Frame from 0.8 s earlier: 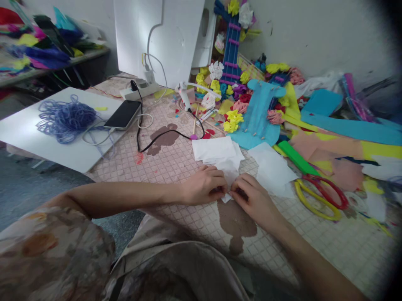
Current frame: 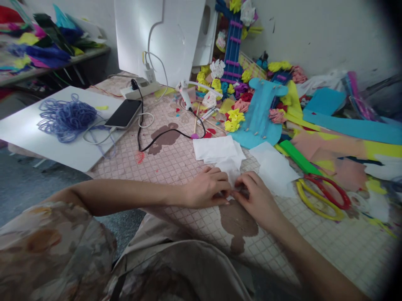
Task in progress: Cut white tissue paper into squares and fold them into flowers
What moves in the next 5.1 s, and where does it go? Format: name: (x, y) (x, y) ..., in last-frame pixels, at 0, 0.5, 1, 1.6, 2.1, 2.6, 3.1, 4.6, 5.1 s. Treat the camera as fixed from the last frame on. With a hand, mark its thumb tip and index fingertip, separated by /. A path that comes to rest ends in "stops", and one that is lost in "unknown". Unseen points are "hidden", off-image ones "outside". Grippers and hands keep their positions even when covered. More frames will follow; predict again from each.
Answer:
white tissue paper square: (231, 178) (232, 177) (229, 178) (227, 175) (227, 177) (233, 181) (239, 181) (232, 187) (232, 185)
left hand: (231, 204)/(226, 196) (231, 206)/(225, 188) (221, 182)/(222, 178) (222, 159)/(217, 159) (223, 164)/(222, 161) (227, 171)/(226, 172) (227, 194)/(225, 194) (217, 190)/(215, 190) (216, 187)/(213, 188)
right hand: (234, 189)/(237, 188) (231, 194)/(232, 191) (228, 194)/(233, 191) (239, 162)/(239, 162) (233, 166)/(237, 166) (246, 171)/(241, 169) (258, 186)/(248, 181) (247, 202)/(243, 202) (244, 199)/(245, 204)

